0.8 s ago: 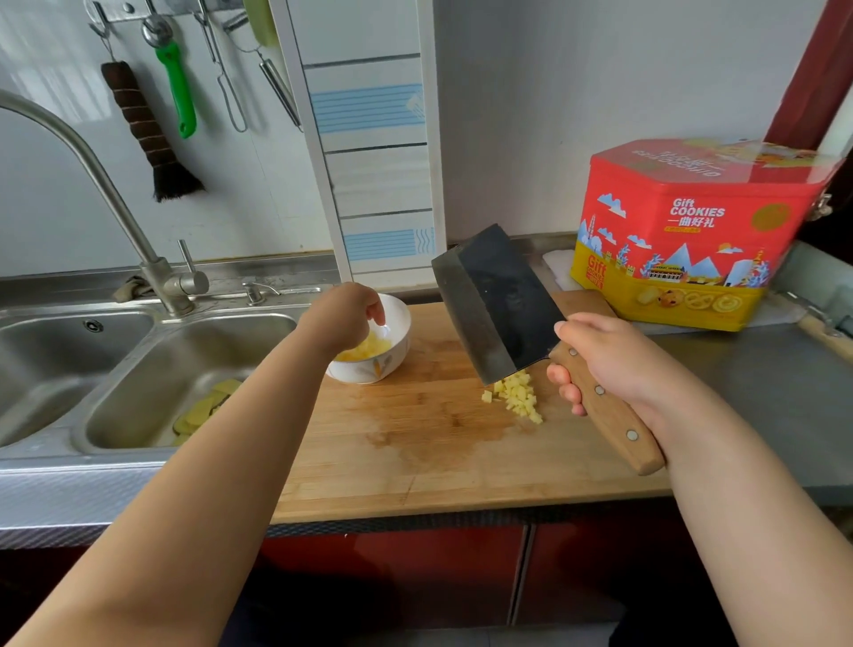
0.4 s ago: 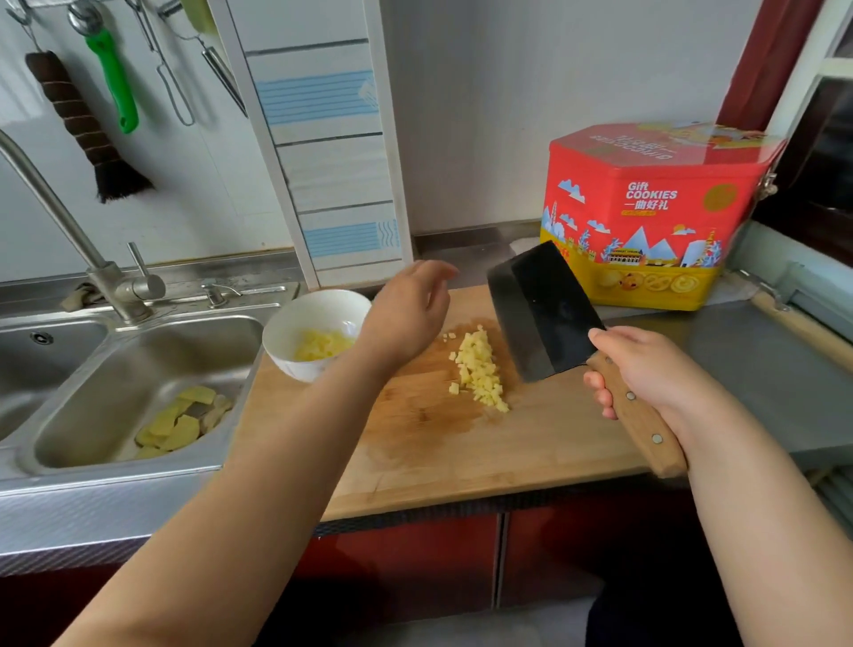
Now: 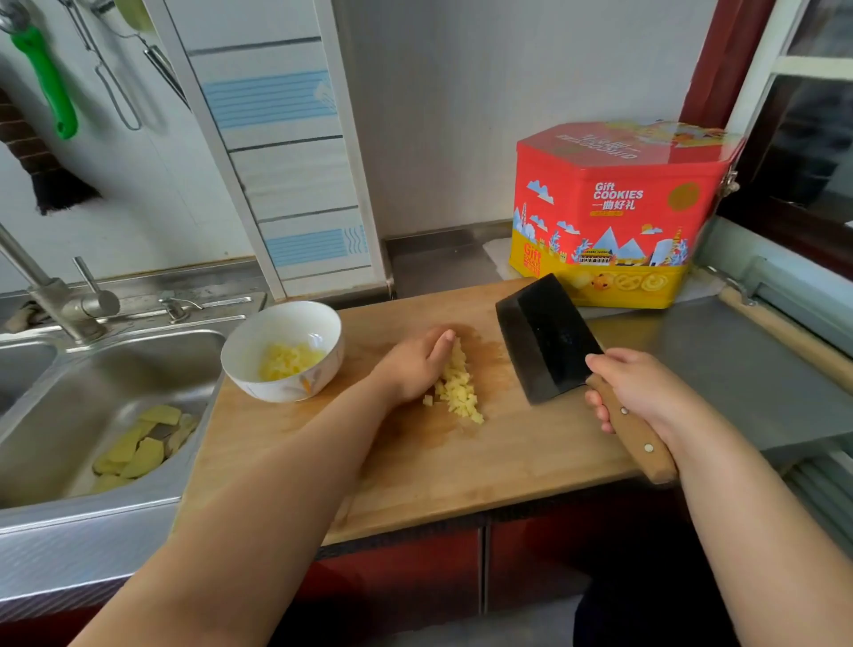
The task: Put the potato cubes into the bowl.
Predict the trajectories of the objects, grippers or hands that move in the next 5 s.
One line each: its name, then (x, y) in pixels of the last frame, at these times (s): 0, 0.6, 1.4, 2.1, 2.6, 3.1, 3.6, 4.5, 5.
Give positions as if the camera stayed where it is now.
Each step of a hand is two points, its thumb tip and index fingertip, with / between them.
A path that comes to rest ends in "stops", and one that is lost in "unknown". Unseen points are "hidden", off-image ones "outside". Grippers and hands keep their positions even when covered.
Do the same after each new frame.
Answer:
cleaver with wooden handle: (566, 358) (508, 394) (408, 328) (366, 320) (386, 322) (478, 363) (497, 422) (459, 444) (409, 372)
pile of diced potato cubes: (457, 380) (459, 397) (362, 390) (234, 381) stops
small bunch of potato cubes: hidden hidden (418, 426) (418, 426) (418, 426) (418, 426) (418, 426) (418, 423) (361, 373)
left hand: (452, 332)/(451, 329) (456, 332)/(456, 338) (395, 271)/(384, 261) (268, 296)/(275, 294) (295, 316)/(300, 313) (342, 316)/(357, 299) (402, 445)/(391, 393) (413, 443)/(414, 392) (372, 382)/(379, 320)
right hand: (584, 354)/(578, 361) (530, 394)/(523, 391) (418, 329)/(410, 331) (388, 320)/(380, 332) (410, 320)/(403, 327) (500, 365)/(499, 381) (517, 422)/(513, 411) (472, 446)/(471, 449) (431, 360)/(420, 383)

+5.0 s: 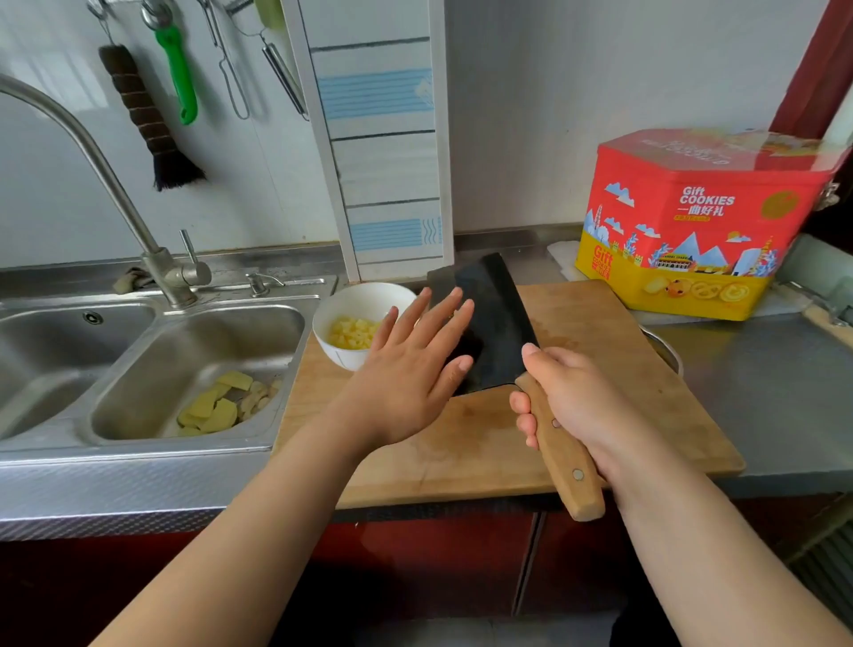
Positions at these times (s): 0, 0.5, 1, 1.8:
cleaver with wooden handle: (498, 350) (435, 315) (473, 312) (558, 345)
small bunch of potato cubes: (445, 350) (396, 295) hidden hidden
left hand: (466, 355)/(471, 301) (405, 318)/(412, 279) (374, 298)/(377, 298) (460, 360)/(472, 350)
right hand: (521, 341)/(508, 362) (455, 302)/(447, 326) (500, 301)/(491, 328) (563, 374)/(560, 352)

